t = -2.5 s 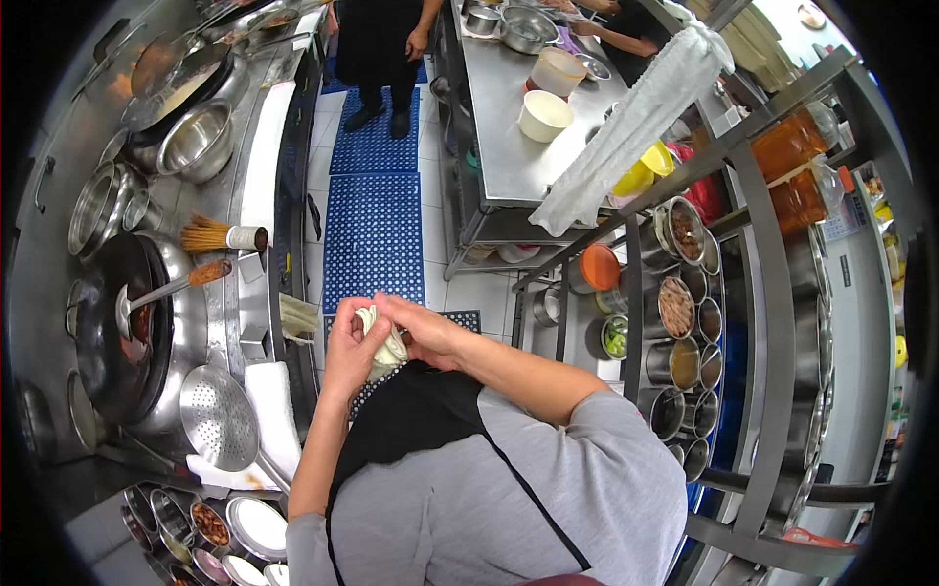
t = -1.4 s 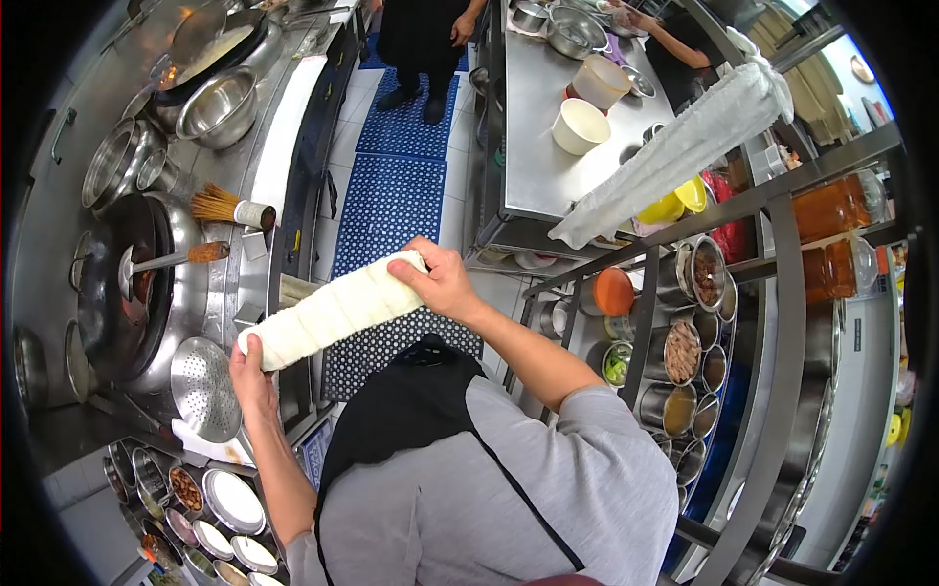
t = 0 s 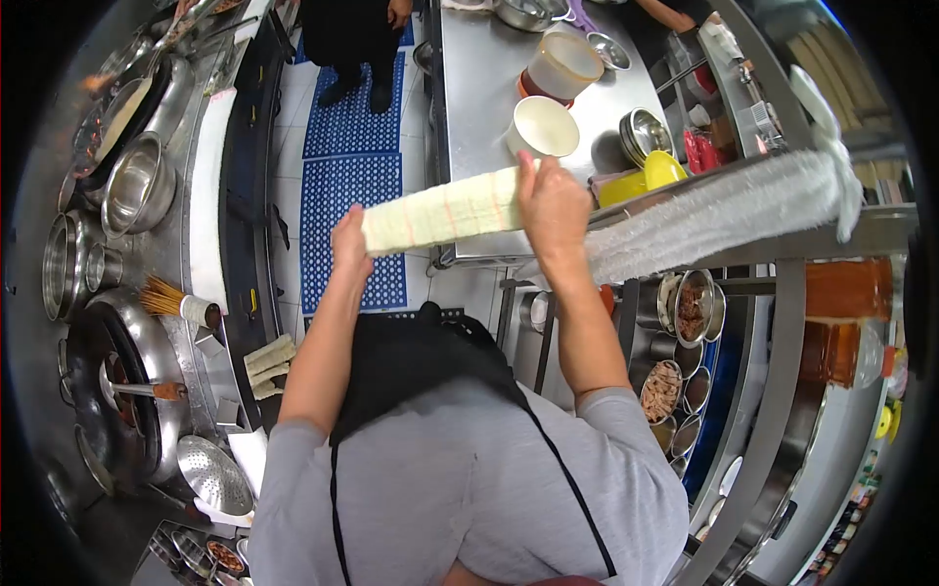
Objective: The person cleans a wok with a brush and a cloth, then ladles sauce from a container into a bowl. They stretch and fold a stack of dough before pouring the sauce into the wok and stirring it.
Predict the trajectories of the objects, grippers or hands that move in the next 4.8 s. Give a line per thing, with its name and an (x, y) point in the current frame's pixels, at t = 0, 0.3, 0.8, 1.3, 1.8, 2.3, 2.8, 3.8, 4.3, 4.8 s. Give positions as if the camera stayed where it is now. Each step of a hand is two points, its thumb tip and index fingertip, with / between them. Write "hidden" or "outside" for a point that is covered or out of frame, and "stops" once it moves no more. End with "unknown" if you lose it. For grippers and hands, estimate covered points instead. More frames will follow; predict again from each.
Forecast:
pale yellow striped cloth: (443, 211) (499, 188) (426, 216) (487, 203) (383, 231) (295, 336) (289, 389) (296, 409) (272, 433) (258, 451)
left hand: (355, 205)/(370, 207) (435, 170)/(438, 188) (389, 216)/(387, 234) (437, 191)/(441, 211) (282, 267)/(305, 273) (248, 395)/(253, 391) (273, 401)/(276, 384) (255, 428)/(270, 405) (239, 427)/(244, 424) (247, 451)/(229, 452)
right hand: (523, 157)/(541, 178) (555, 138)/(571, 161) (451, 169)/(468, 182) (526, 144)/(546, 164) (459, 135)/(476, 161) (329, 199)/(359, 207) (281, 369)/(288, 347) (286, 353)/(294, 378) (250, 397)/(267, 422) (274, 438)/(261, 421)

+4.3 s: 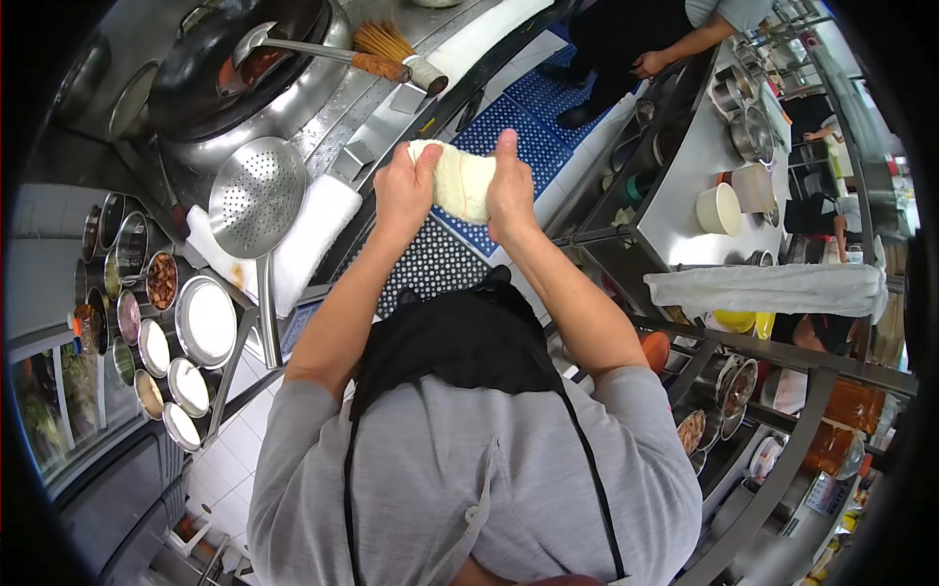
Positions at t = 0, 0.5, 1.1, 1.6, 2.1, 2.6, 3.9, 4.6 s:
pale yellow striped cloth: (458, 180) (455, 168) (450, 203) (450, 198) (444, 200) (421, 184) (295, 185) (369, 201)
steel ladle with wooden handle: (315, 50) (315, 50) (315, 50) (315, 50) (315, 50) (315, 50) (353, 13) (279, 30)
left hand: (434, 145)/(421, 155) (471, 150)/(445, 133) (472, 156)/(450, 134) (451, 176)/(425, 146) (413, 173)/(420, 180) (431, 194)/(421, 160) (287, 161)/(299, 169) (383, 184)/(380, 188)
right hand: (512, 131)/(470, 167) (472, 180)/(482, 157) (468, 278)/(451, 253) (465, 254)/(458, 208) (486, 156)/(469, 174) (452, 157)/(422, 179) (417, 7)/outside (294, 25)/(297, 26)

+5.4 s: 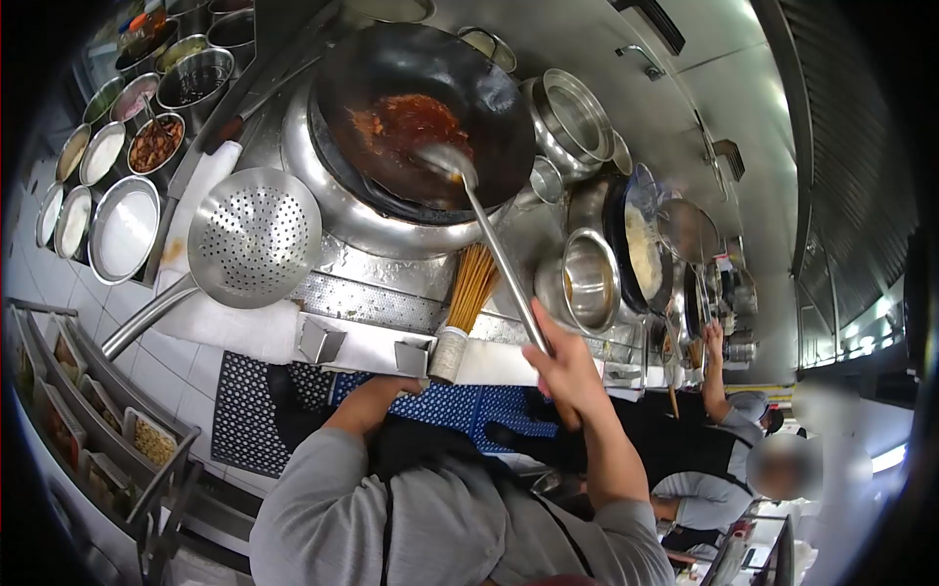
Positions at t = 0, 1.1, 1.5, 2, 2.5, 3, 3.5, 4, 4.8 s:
pale yellow striped cloth: hidden (234, 390) (309, 302) (382, 205) (387, 212) (372, 211) (377, 210) (374, 201) (382, 196)
steel ladle with wooden handle: (502, 264) (468, 223) (463, 191) (485, 213) (491, 210) (471, 212) (464, 236) (462, 256) (440, 225)
left hand: (423, 401)/(425, 386) (253, 393)/(247, 384) (321, 278)/(328, 283) (396, 171)/(400, 191) (398, 189)/(399, 191) (390, 189)/(388, 196) (387, 187)/(387, 189) (388, 183)/(387, 186) (396, 176)/(396, 181)
right hand: (529, 353)/(534, 304) (450, 254)/(451, 244) (447, 219)/(445, 216) (455, 250)/(456, 238) (474, 238)/(471, 239) (438, 249)/(439, 244) (429, 266)/(432, 257) (428, 280)/(431, 274) (419, 280)/(448, 238)

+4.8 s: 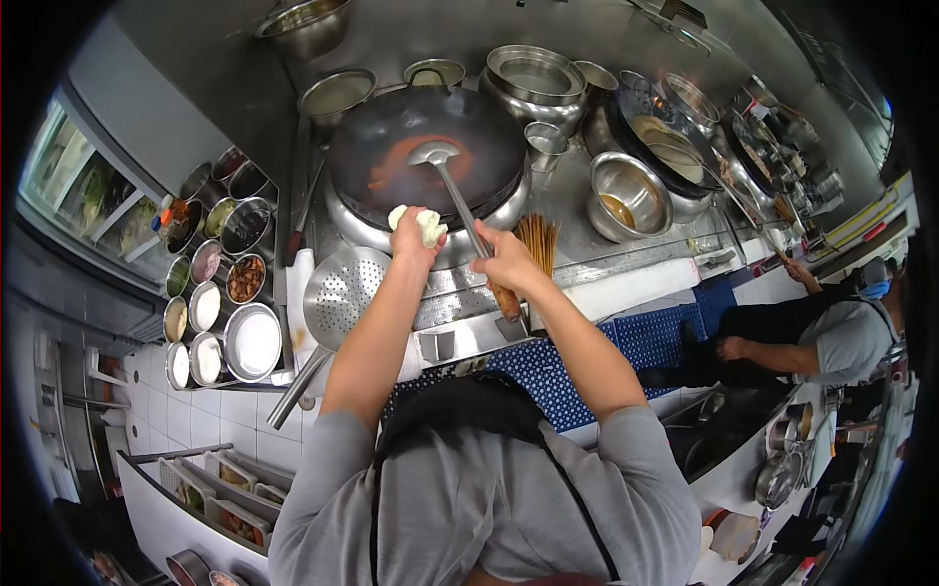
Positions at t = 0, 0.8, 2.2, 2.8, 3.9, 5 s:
pale yellow striped cloth: (421, 224) (453, 243) (455, 249) (460, 238) (367, 341) (365, 330)
steel ladle with wooden handle: (467, 220) (471, 226) (472, 208) (479, 115) (457, 62) (559, 60)
left hand: (421, 206)/(424, 210) (460, 263)/(449, 235) (454, 272)/(449, 240) (462, 261)/(455, 235) (380, 337)/(367, 330) (379, 326)/(368, 318)
right hand: (474, 263)/(481, 225) (527, 355)/(532, 347) (500, 254)/(498, 217) (486, 148)/(487, 147) (467, 76)/(470, 81) (558, 71)/(556, 77)

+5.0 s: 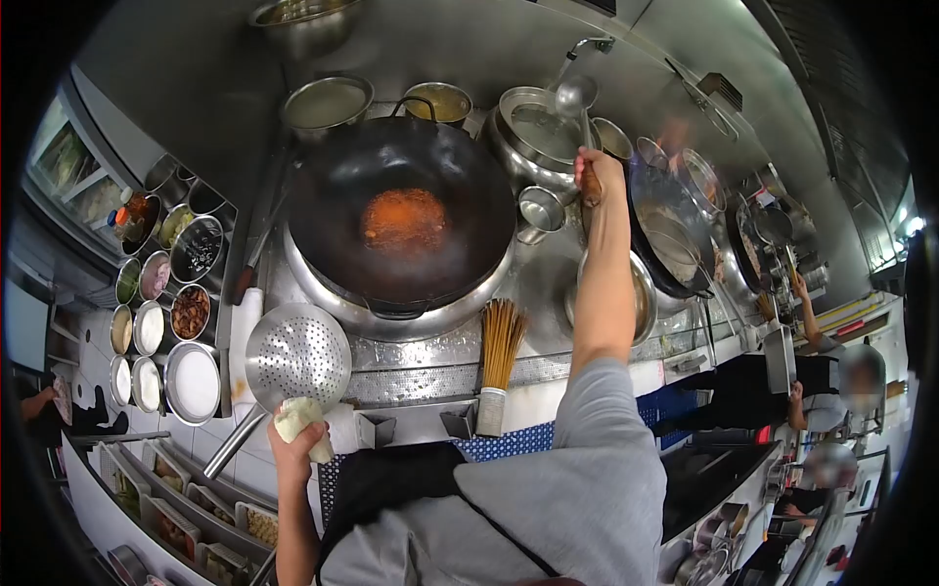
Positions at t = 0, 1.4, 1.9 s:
pale yellow striped cloth: (302, 425) (311, 435) (210, 461)
steel ladle with wooden handle: (585, 135) (535, 72) (514, 142)
left hand: (316, 427)/(306, 409) (329, 435)/(311, 417) (190, 459)/(198, 434)
right hand: (580, 147)/(575, 153) (539, 118)/(542, 98) (497, 205)/(509, 176)

